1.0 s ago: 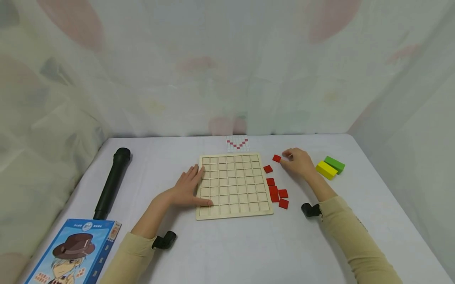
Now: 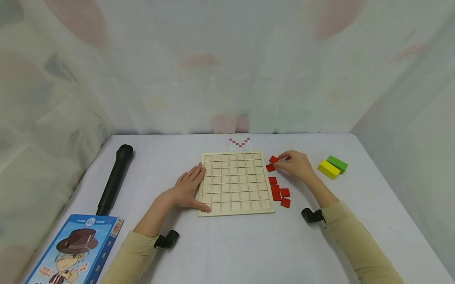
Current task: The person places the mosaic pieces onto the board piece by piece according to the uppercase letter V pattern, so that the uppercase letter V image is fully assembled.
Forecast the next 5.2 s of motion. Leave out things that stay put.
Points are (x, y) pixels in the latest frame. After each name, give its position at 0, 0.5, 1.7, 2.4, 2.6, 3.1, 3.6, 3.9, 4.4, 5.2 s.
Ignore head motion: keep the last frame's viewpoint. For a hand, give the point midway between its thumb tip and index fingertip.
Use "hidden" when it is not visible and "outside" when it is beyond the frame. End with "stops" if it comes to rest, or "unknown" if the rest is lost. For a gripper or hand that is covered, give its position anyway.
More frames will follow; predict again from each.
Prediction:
red square mosaic tile: (274, 159) (252, 178) (236, 195) stops
red square mosaic tile: (277, 197) (277, 197) (277, 197) (277, 197) (277, 197) (277, 197) (277, 195) (279, 190) (282, 187) (258, 186)
red square mosaic tile: (275, 189) (275, 189) (275, 189) (275, 189) (275, 189) (275, 189) (275, 189) (277, 183) (278, 179) (278, 179)
right hand: (273, 162) (251, 181) (235, 195) (268, 182) (270, 184) (271, 187) (271, 195) (275, 190) (282, 189) (256, 190)

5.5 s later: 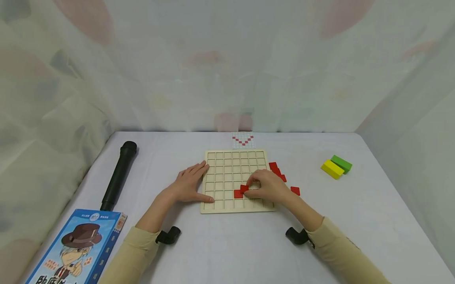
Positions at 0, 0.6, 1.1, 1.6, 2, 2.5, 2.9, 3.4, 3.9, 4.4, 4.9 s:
red square mosaic tile: (245, 189) (229, 188) stops
red square mosaic tile: (283, 178) (283, 178) (283, 178) (283, 178) (283, 178) (281, 179) (281, 179) (276, 178) (260, 177) (237, 178) (222, 178)
right hand: (242, 192) (226, 190) (225, 187) (232, 185) (267, 178) (280, 181) (281, 181) (276, 181) (259, 180) (235, 181) (220, 179)

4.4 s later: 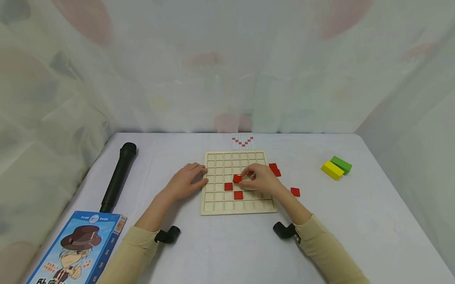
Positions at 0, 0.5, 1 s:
red square mosaic tile: (237, 179) (222, 179) (219, 178)
right hand: (235, 182) (220, 180) (216, 179)

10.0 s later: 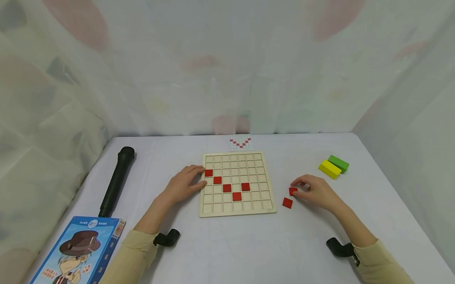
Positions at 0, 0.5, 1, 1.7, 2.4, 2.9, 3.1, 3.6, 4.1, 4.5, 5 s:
red square mosaic tile: (293, 192) (293, 192) (288, 188) (264, 181) (254, 177) stops
red square mosaic tile: (287, 203) (287, 203) (287, 203) (287, 203) (287, 203) (287, 203) (287, 203) (287, 203) (287, 201) (286, 198) (280, 189)
right hand: (289, 191) (292, 194) (286, 191) (261, 183) (251, 179) (251, 179) (254, 179) (275, 196) (286, 204) (285, 201) (279, 191)

